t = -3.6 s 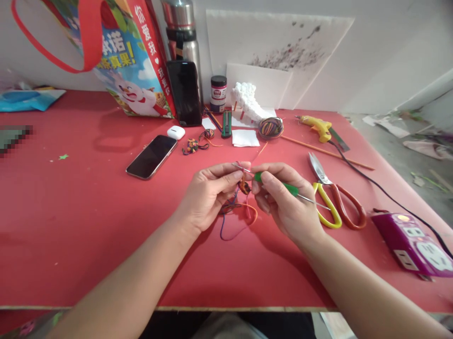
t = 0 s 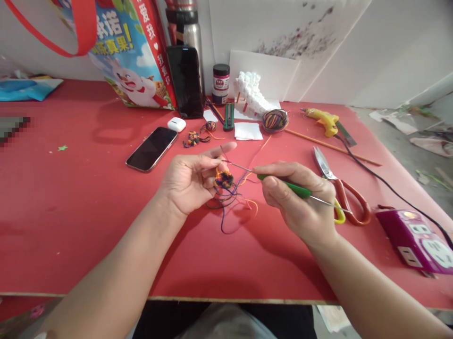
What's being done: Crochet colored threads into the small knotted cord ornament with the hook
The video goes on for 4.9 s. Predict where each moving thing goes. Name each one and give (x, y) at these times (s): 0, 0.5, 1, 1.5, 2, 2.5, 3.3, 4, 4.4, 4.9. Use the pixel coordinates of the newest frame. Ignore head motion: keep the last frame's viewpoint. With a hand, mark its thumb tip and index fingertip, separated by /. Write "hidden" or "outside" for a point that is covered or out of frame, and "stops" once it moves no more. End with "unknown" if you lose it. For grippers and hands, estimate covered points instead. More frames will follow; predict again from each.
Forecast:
green-handled crochet hook: (289, 186) (293, 178) (291, 179) (281, 194) (276, 201) (276, 199) (290, 197) (281, 194) (286, 197) (291, 188)
small multicolored knotted cord ornament: (224, 179) (238, 182) (236, 182) (240, 184) (239, 188) (240, 185) (228, 188) (227, 185) (225, 185) (238, 182)
left hand: (220, 163)/(229, 145) (244, 168)/(245, 145) (250, 165)/(248, 149) (261, 169)/(249, 136) (257, 171)/(250, 135) (251, 169)/(247, 138) (230, 170)/(241, 146) (234, 169)/(237, 144) (228, 168)/(234, 146) (248, 169)/(243, 140)
right hand: (262, 180)/(255, 173) (273, 169)/(263, 166) (272, 169)/(263, 166) (257, 179)/(251, 171) (251, 190)/(245, 178) (252, 191)/(245, 179) (260, 189)/(248, 184) (254, 186)/(244, 182) (256, 189)/(244, 185) (263, 176)/(254, 174)

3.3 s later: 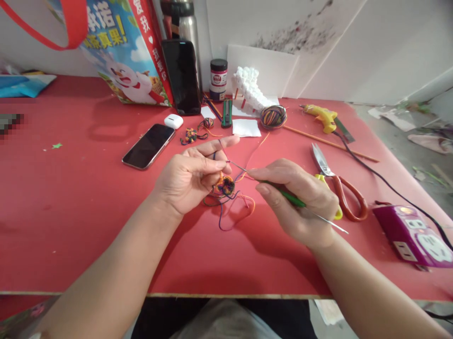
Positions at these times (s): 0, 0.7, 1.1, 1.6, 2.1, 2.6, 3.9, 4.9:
green-handled crochet hook: (286, 193) (278, 190) (283, 194) (288, 184) (288, 184) (280, 191) (284, 195) (275, 196)
small multicolored knotted cord ornament: (225, 186) (224, 182) (222, 182) (235, 178) (235, 180) (237, 178) (226, 180) (224, 179)
left hand: (227, 167)/(237, 143) (231, 166)/(234, 141) (225, 165)/(231, 142) (244, 166)/(240, 137) (247, 161)/(243, 136) (247, 164)/(238, 138) (231, 166)/(235, 142) (233, 166)/(234, 139)
right hand: (256, 186)/(244, 181) (251, 183)/(241, 178) (253, 185)/(240, 181) (260, 172)/(251, 170) (260, 172)/(252, 169) (255, 175)/(248, 169) (253, 186)/(243, 179) (247, 183)/(234, 178)

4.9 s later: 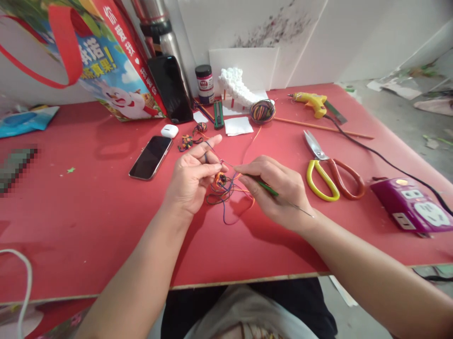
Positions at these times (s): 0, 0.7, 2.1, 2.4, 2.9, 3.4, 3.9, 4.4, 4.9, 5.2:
green-handled crochet hook: (266, 187) (274, 185) (268, 186) (265, 191) (277, 183) (279, 185) (283, 175) (280, 171) (272, 185) (267, 189)
small multicolored knotted cord ornament: (221, 179) (222, 181) (233, 183) (231, 184) (225, 183) (225, 183) (227, 184) (231, 178) (236, 179) (233, 181)
left hand: (227, 166)/(225, 141) (223, 167)/(225, 144) (247, 165)/(230, 137) (245, 168)/(234, 143) (230, 166)/(228, 140) (221, 169)/(226, 145) (232, 171)/(231, 141) (242, 167)/(235, 140) (252, 165)/(230, 133) (244, 166)/(232, 139)
right hand: (241, 179)/(228, 177) (246, 180)/(235, 181) (245, 174)/(237, 169) (241, 185)/(232, 174) (248, 181)/(237, 177) (247, 183)/(237, 183) (253, 174)/(248, 169) (257, 167)/(249, 164) (247, 173)/(239, 170) (241, 183)/(233, 175)

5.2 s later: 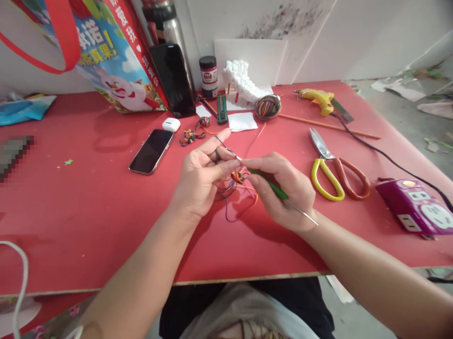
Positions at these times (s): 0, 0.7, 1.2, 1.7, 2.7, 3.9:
green-handled crochet hook: (273, 186) (280, 185) (280, 184) (277, 183) (288, 170) (272, 185)
small multicolored knotted cord ornament: (237, 177) (225, 178) (223, 178) (225, 178) (233, 178) (240, 178)
left hand: (249, 161)/(237, 133) (231, 162)/(229, 136) (230, 163)/(229, 135) (236, 162)/(231, 134) (242, 168)/(236, 136) (261, 160)/(228, 124)
right hand: (245, 179)/(238, 170) (251, 178)/(240, 174) (251, 175)/(240, 175) (248, 175)/(235, 172) (261, 163)/(253, 163) (248, 177)/(240, 166)

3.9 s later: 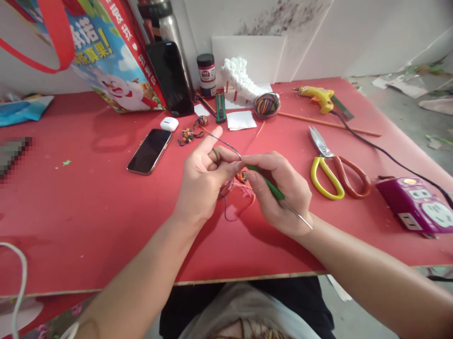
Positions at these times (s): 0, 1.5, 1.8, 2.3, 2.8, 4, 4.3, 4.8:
green-handled crochet hook: (270, 185) (286, 184) (293, 179) (287, 172) (284, 174) (297, 175) stops
small multicolored knotted cord ornament: (239, 177) (223, 178) (223, 178) (236, 177) (231, 176) (224, 182) (224, 184) (222, 180)
left hand: (259, 159)/(226, 123) (235, 166)/(227, 130) (233, 167)/(228, 134) (254, 164)/(236, 127) (251, 154)/(212, 109) (232, 170)/(230, 135) (230, 172)/(232, 138) (228, 169)/(227, 134)
right hand: (246, 176)/(238, 166) (252, 179)/(240, 180) (256, 177)/(247, 177) (259, 165)/(251, 163) (255, 163)/(247, 162) (260, 173)/(252, 177) (263, 169)/(256, 171) (257, 170)/(249, 172)

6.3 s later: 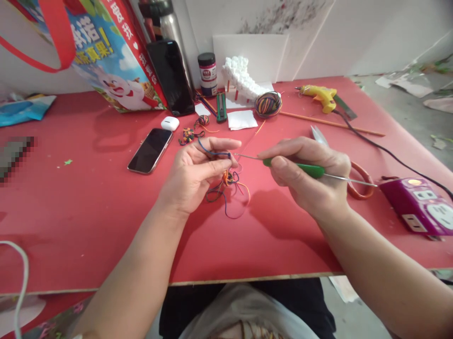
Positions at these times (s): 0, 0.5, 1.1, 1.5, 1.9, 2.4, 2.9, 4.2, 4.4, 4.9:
green-handled crochet hook: (302, 168) (299, 156) (300, 160) (298, 161) (297, 161) (297, 161) (297, 161) (302, 158) (300, 159) (298, 160)
left hand: (239, 162)/(239, 145) (245, 162)/(232, 156) (245, 153)/(238, 154) (245, 155)/(238, 154) (245, 154)/(238, 155) (243, 156)/(235, 158) (243, 159)/(235, 157) (246, 156)/(239, 158) stops
right hand: (269, 158)/(262, 161) (269, 146)/(266, 151) (270, 150)/(266, 155) (269, 151)/(265, 156) (267, 152)/(265, 156) (265, 152)/(264, 158) (265, 152)/(263, 157) (270, 145)/(270, 154) (267, 148)/(268, 155) (267, 149)/(266, 156)

